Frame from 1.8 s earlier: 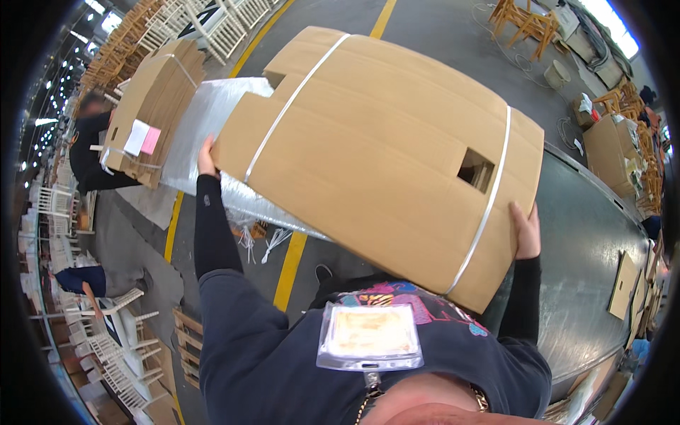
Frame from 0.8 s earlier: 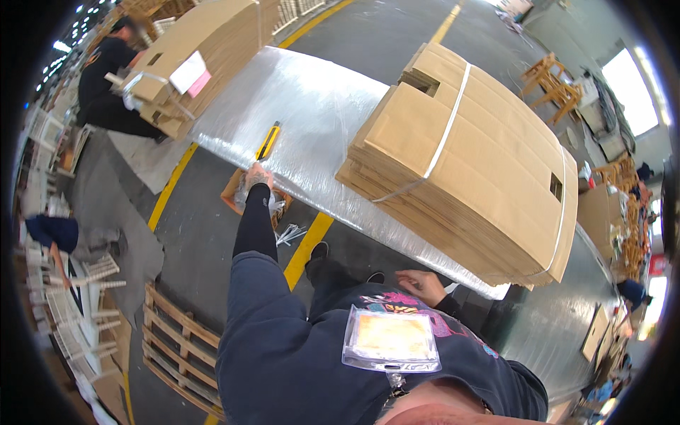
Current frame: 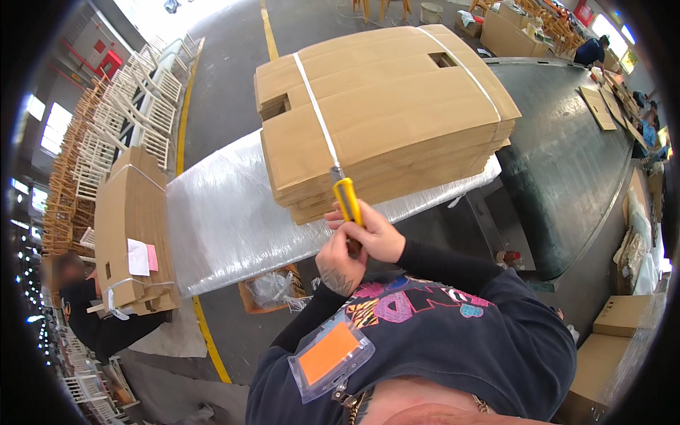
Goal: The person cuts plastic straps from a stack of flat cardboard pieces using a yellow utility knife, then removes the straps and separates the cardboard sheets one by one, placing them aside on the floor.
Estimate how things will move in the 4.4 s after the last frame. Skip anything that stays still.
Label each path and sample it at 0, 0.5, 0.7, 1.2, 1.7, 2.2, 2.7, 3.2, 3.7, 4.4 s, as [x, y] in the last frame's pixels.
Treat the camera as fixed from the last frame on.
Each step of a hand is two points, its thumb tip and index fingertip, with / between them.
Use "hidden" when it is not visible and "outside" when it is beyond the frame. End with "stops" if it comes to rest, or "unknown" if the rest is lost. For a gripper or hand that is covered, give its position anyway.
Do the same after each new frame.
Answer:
yellow utility knife: [347, 202] [436, 217] [440, 227] [421, 217] [384, 206] [362, 188] [323, 217] [506, 211] [514, 203] [497, 145]
white plastic strap: [318, 112] [317, 120] [314, 129] [312, 124] [324, 119] [326, 106] [307, 23] [495, 57] stops
white plastic strap: [467, 72] [467, 72] [467, 72] [467, 72] [467, 72] [467, 72] [467, 72] [467, 72] [467, 107] [466, 106]
left hand: [363, 245]/[352, 228] [308, 99]/[305, 107] [304, 92]/[303, 94] [308, 92]/[308, 97] [324, 104]/[321, 114] [333, 97]/[324, 109] outside [441, 98]/[438, 93] [466, 105]/[469, 96] [474, 103]/[466, 102]
right hand: [344, 223]/[337, 204] [445, 235]/[441, 213] [450, 245]/[447, 223] [440, 228]/[430, 214] [402, 210]/[391, 209] [376, 187]/[365, 171] [342, 221]/[326, 198] [516, 214]/[509, 195] [529, 200]/[517, 187] [517, 147]/[506, 132]

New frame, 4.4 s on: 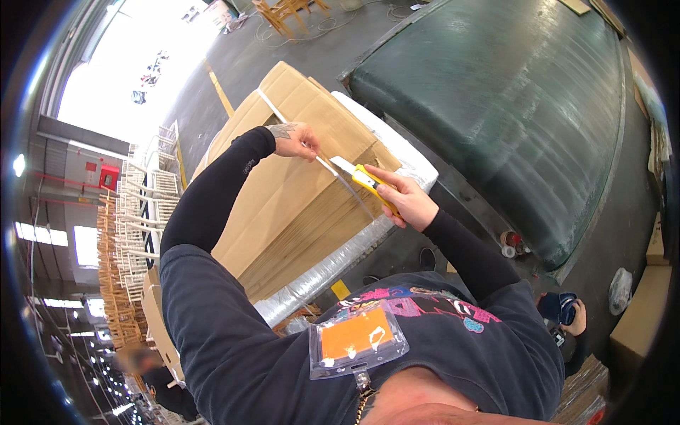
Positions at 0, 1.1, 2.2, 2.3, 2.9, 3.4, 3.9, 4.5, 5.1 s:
yellow utility knife: [372, 184] [337, 191] [262, 326] [248, 316] [248, 310] stops
white plastic strap: [194, 207] [194, 207] [194, 207] [194, 207] [257, 316] [260, 313] [296, 339] [324, 338] [405, 371]
white plastic strap: [319, 157] [261, 71] [176, 253] [176, 253] [327, 263] [332, 261] [297, 334] [314, 384] outside
left hand: [313, 159]/[308, 161] [260, 70]/[266, 56] [317, 354]/[320, 354] [316, 349]/[320, 348] [303, 291]/[317, 291] [300, 300]/[309, 297] [353, 329]/[356, 331] [371, 361]/[371, 355] [443, 384]/[442, 381]
right hand: [379, 187]/[367, 169] [344, 191]/[328, 176] [269, 323]/[271, 326] [257, 316]/[261, 308] [410, 228]/[430, 213] [401, 238]/[401, 239] [376, 299]/[376, 301] [365, 337]/[372, 337] outside

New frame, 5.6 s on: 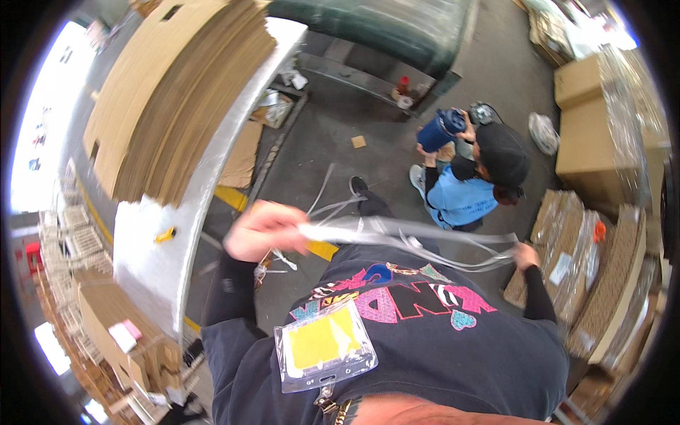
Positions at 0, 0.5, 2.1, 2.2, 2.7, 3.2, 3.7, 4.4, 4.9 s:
white plastic strap: [367, 236] [208, 218] [261, 83] [262, 81] [228, 112] [216, 113] [238, 95] [218, 118] [248, 73]
white plastic strap: [367, 228] [223, 195] [261, 84] [263, 81] [233, 120] [221, 111] [241, 98] [230, 124] [256, 83]
left hand: [301, 233]/[305, 242] [160, 264]/[163, 265] [249, 141]/[262, 159] [247, 142]/[259, 161] [227, 126]/[223, 141] [243, 109]/[223, 106] [250, 132]/[271, 141] [247, 132]/[258, 125] [279, 125]/[275, 132]
right hand: [512, 249]/[514, 247] [313, 145]/[315, 143] outside outside [245, 128]/[226, 110] [178, 58]/[175, 82] [187, 27]/[191, 35] [291, 178]/[276, 172] [262, 117]/[270, 136]

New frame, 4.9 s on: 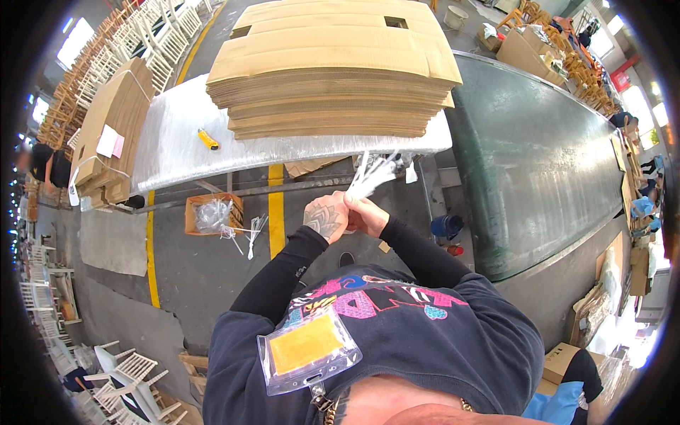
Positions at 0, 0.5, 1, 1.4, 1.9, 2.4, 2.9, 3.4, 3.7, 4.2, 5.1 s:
white plastic strap: [363, 183] [342, 190] [339, 188] [342, 193] [326, 222] [316, 232] [268, 250] [217, 226] [216, 227] [229, 234] [202, 212]
white plastic strap: [363, 183] [342, 190] [339, 188] [342, 193] [326, 222] [316, 232] [268, 250] [217, 226] [216, 227] [229, 234] [202, 212]
left hand: [348, 205]/[341, 203] [318, 187]/[324, 191] [318, 194]/[314, 199] [310, 190]/[309, 188] [309, 207]/[312, 219] [297, 200]/[318, 208] [250, 240]/[256, 238] [200, 240]/[205, 241] [213, 221]/[208, 242] [238, 233]/[239, 237] [260, 239]/[260, 241]
right hand: [344, 190]/[334, 205] [334, 181]/[327, 197] [326, 188]/[319, 202] [328, 187]/[322, 190] [323, 214]/[323, 213] [321, 215]/[323, 210] [294, 242]/[301, 241] [283, 226]/[288, 221] [250, 170]/[239, 166] [251, 177]/[250, 167] [257, 173]/[252, 166]

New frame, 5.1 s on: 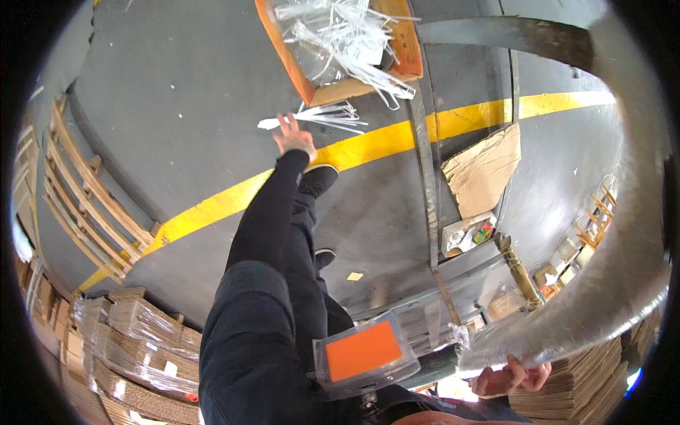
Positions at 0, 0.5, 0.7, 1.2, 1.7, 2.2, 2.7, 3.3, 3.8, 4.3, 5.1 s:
knotted bundle of white straps: [313, 117] [366, 110] [304, 8] [304, 8] hidden hidden hidden hidden hidden hidden hidden
thin batch of flat cardboard sheets: hidden hidden hidden [563, 346] [563, 346] [561, 346] [556, 350] [559, 349] [566, 351] [555, 360] [577, 405]
left hand: [307, 139]/[300, 133] [348, 174]/[348, 153] [342, 61]/[321, 34] [326, 366]/[291, 352] unknown
right hand: [492, 358]/[508, 352] [488, 359]/[506, 354] [477, 345]/[499, 340] [432, 389]/[438, 377] outside [517, 406]/[517, 390] [516, 409]/[515, 394] [515, 412]/[515, 396] [508, 407]/[508, 399] [505, 416]/[509, 412] unknown

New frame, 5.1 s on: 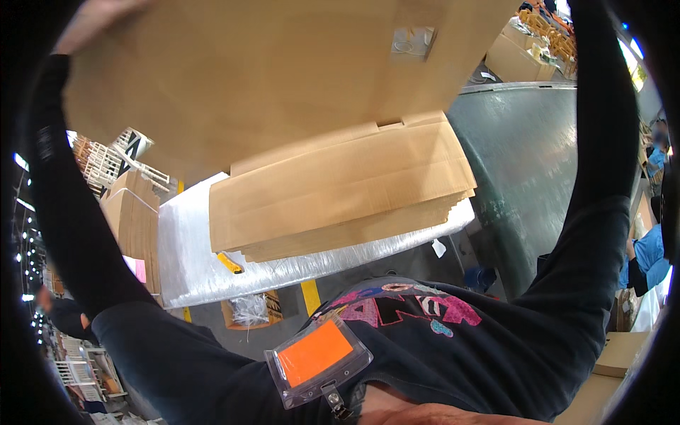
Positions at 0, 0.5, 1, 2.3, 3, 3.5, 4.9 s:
thin batch of flat cardboard sheets: [317, 101] [284, 46] [341, 197] [342, 200] [334, 205] [320, 202] [328, 196]

